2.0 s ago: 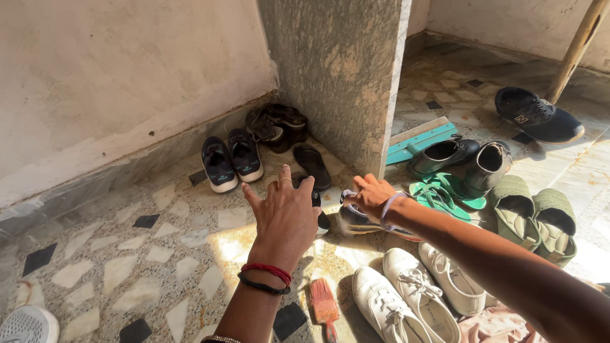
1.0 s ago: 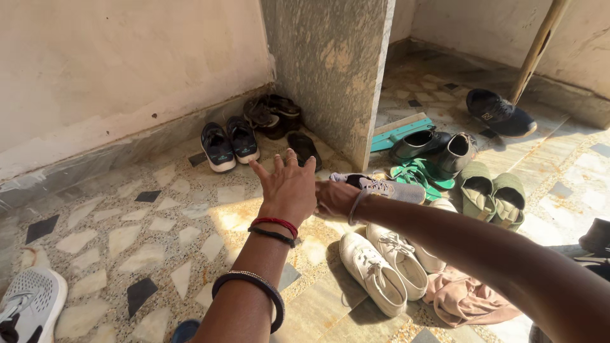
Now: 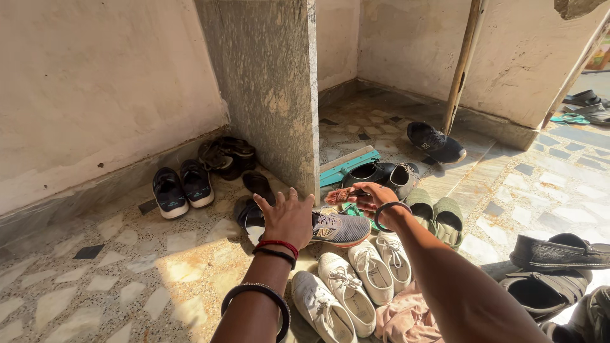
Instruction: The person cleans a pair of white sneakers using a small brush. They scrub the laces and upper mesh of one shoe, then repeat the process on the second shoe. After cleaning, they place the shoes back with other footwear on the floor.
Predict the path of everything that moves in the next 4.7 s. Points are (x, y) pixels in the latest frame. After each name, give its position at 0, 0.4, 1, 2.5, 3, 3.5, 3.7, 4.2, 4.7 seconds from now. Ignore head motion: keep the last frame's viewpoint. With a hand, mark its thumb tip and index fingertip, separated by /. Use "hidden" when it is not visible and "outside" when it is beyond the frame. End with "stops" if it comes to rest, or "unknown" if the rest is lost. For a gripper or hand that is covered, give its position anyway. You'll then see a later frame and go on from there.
small red-orange brush: (343, 195) (355, 196) (308, 208) (328, 213) (326, 202) (332, 197) (321, 196) (311, 195) (303, 181)
gray New Balance mesh sneaker: (331, 229) (331, 229) (331, 207) (328, 204) stops
left hand: (301, 218)/(306, 202) (290, 221)/(293, 209) (266, 227)/(270, 216) (284, 220)/(291, 200) (289, 222)/(296, 201) (277, 228)/(283, 206) (274, 229)/(281, 205) (271, 227)/(272, 197) (277, 222)/(276, 193)
right hand: (364, 187)/(357, 189) (359, 191)/(355, 192) (322, 212)/(319, 212) (330, 222)/(329, 221) (330, 214)/(327, 211) (335, 211)/(330, 208) (328, 209)/(322, 207) (317, 193)/(313, 196) (311, 179)/(310, 187)

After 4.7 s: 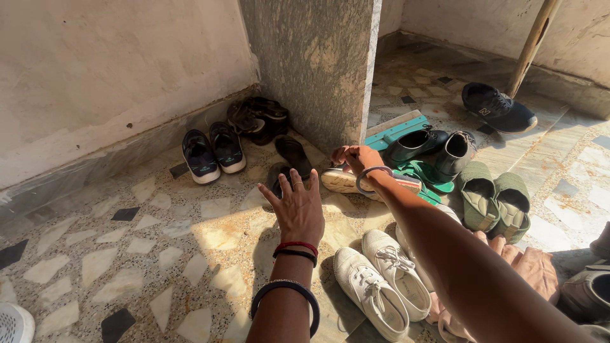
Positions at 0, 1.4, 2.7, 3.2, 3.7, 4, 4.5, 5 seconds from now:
small red-orange brush: (341, 156) (360, 168) (392, 163) (335, 159) (368, 156) (390, 155) (384, 166) (377, 187)
gray New Balance mesh sneaker: (371, 181) (368, 183) (363, 190) (373, 177) (366, 185) (368, 185) (363, 204) (369, 202)
left hand: (310, 201)/(309, 169) (320, 198)/(319, 168) (323, 194)/(325, 167) (314, 196)/(313, 171) (320, 193)/(322, 164) (323, 195)/(326, 167) stops
right hand: (345, 154)/(343, 162) (354, 172)/(370, 169) (401, 165)/(401, 171) (332, 165)/(330, 158) (412, 168)/(419, 170) (397, 152)/(394, 147) (394, 159)/(392, 159) (388, 170)/(386, 178)

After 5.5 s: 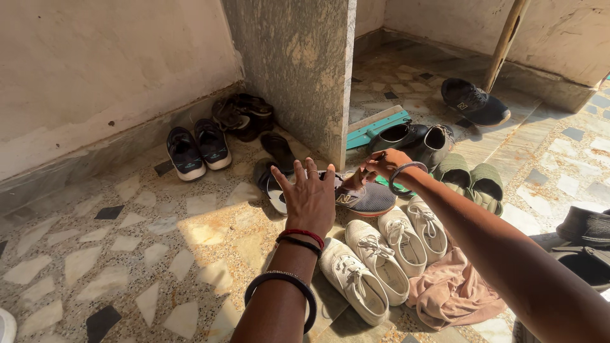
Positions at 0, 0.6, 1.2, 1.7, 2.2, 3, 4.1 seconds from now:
small red-orange brush: (357, 178) (396, 160) (368, 161) (355, 165) (354, 154) (332, 178) (305, 170)
left hand: (323, 184)/(326, 163) (329, 184)/(332, 166) (318, 189)/(322, 168) (312, 193)/(316, 175) (305, 195)/(307, 178) (291, 204)/(291, 179) (290, 200)/(287, 180)
right hand: (366, 163)/(365, 166) (392, 166)/(394, 162) (378, 157)/(371, 159) (359, 167)/(357, 163) (355, 136)/(356, 149) (333, 153)/(336, 157) (311, 169)/(311, 170)

